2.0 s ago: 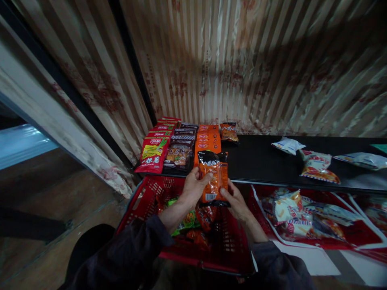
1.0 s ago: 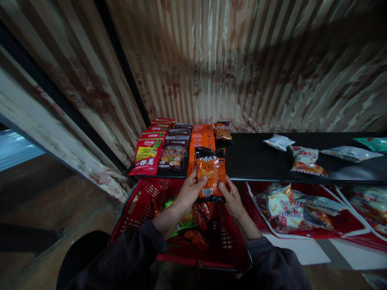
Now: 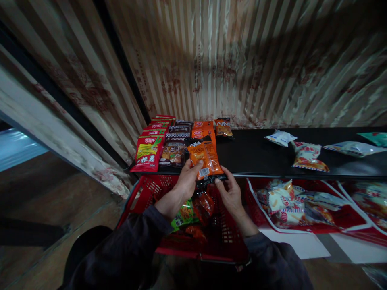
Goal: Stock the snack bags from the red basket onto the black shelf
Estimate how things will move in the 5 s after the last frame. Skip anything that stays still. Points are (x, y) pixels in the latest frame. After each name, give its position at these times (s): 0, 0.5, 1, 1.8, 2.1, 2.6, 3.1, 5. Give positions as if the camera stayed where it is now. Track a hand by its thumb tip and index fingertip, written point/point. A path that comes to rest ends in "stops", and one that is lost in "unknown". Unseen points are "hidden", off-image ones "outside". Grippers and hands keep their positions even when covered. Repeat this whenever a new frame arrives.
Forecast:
orange and black snack bag: (206, 160) (207, 158) (214, 159) (223, 166) (219, 167) (214, 168) (217, 165) (240, 141)
left hand: (205, 159)/(201, 158) (209, 163)/(203, 155) (218, 168)/(210, 157) (207, 161)/(206, 158) (207, 148)/(205, 152) (207, 141)/(204, 146) (212, 137)/(208, 144) (242, 148)/(232, 140)
right hand: (216, 179)/(219, 167) (218, 180)/(223, 164) (213, 190)/(225, 165) (236, 176)/(227, 164) (233, 177)/(224, 167) (225, 182)/(222, 173) (226, 178)/(222, 170) (245, 152)/(245, 149)

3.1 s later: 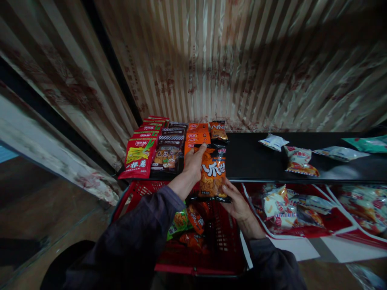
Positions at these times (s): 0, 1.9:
orange and black snack bag: (213, 172) (235, 146)
left hand: (207, 142)/(203, 149) (237, 153)/(227, 144)
right hand: (222, 186)/(218, 177) (240, 157)/(240, 154)

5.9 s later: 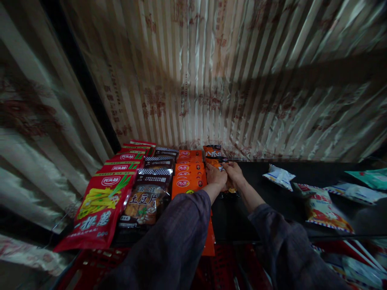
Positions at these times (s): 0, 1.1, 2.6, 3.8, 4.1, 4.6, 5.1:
left hand: (223, 170)/(211, 160) (223, 170)/(211, 162) (225, 179)/(213, 168) (229, 221)/(240, 210) outside outside outside/(171, 289)
right hand: (222, 163)/(225, 163) (221, 163)/(223, 159) (220, 162)/(224, 160) (250, 191)/(251, 181) outside unknown

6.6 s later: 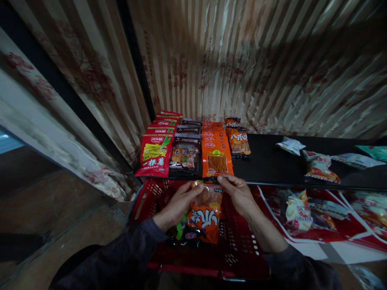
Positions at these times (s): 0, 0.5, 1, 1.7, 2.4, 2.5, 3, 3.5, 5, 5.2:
orange and black snack bag: (204, 213) (211, 205) (219, 192) (198, 183) (205, 211) (204, 213) (203, 205) (204, 198) (206, 186) (207, 186)
left hand: (206, 185)/(205, 185) (208, 192)/(208, 188) (211, 202)/(210, 190) (185, 169)/(184, 167) (196, 185)/(196, 192) (197, 185)/(194, 194) (193, 178)/(192, 181) (190, 171)/(187, 177) (207, 192)/(204, 182) (206, 190)/(203, 181)
right hand: (217, 177)/(216, 179) (225, 171)/(226, 176) (237, 168)/(239, 173) (224, 191)/(222, 178) (219, 205)/(206, 195) (216, 211)/(203, 201) (215, 202)/(205, 198) (217, 196)/(209, 192) (216, 194)/(210, 185) (215, 194)/(209, 184)

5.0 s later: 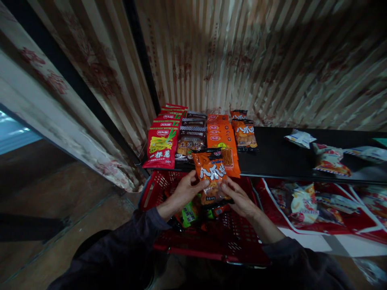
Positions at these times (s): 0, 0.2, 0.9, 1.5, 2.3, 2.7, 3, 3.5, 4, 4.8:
orange and black snack bag: (212, 176) (212, 176) (215, 179) (222, 182) (239, 170) (232, 174) (228, 174) (218, 182) (208, 173) (210, 174)
left hand: (212, 182)/(209, 173) (211, 180)/(209, 173) (209, 172)/(207, 168) (214, 153)/(208, 156) (222, 175)/(222, 164) (226, 195)/(226, 176) (228, 194)/(219, 176) (232, 191)/(218, 175) (206, 177)/(209, 173) (211, 165)/(208, 165)
right hand: (221, 184)/(215, 177) (220, 185)/(214, 176) (222, 186)/(215, 176) (229, 189)/(219, 179) (251, 178)/(241, 172) (238, 184)/(231, 172) (241, 183)/(228, 172) (234, 189)/(227, 178) (232, 190)/(221, 182) (227, 194)/(221, 183)

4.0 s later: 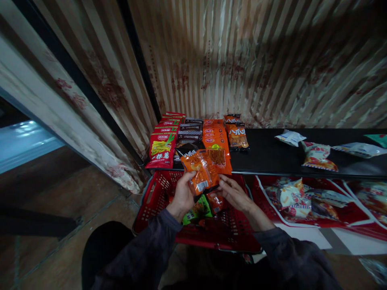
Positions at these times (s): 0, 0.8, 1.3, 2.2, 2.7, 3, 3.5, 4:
orange and black snack bag: (198, 168) (201, 170) (214, 164) (222, 152) (227, 150) (241, 152) (256, 149) (239, 153)
left hand: (196, 171)/(199, 169) (200, 162)/(199, 162) (213, 160)/(213, 158) (223, 148)/(219, 147) (234, 142)/(227, 141) (248, 144)/(238, 141) (252, 152)/(249, 139) (227, 136)/(225, 138)
right hand: (218, 182)/(211, 177) (215, 187)/(211, 178) (230, 183)/(221, 177) (237, 167)/(237, 158) (225, 178)/(240, 159) (244, 172)/(252, 157) (261, 163)/(263, 155) (251, 162)/(246, 159)

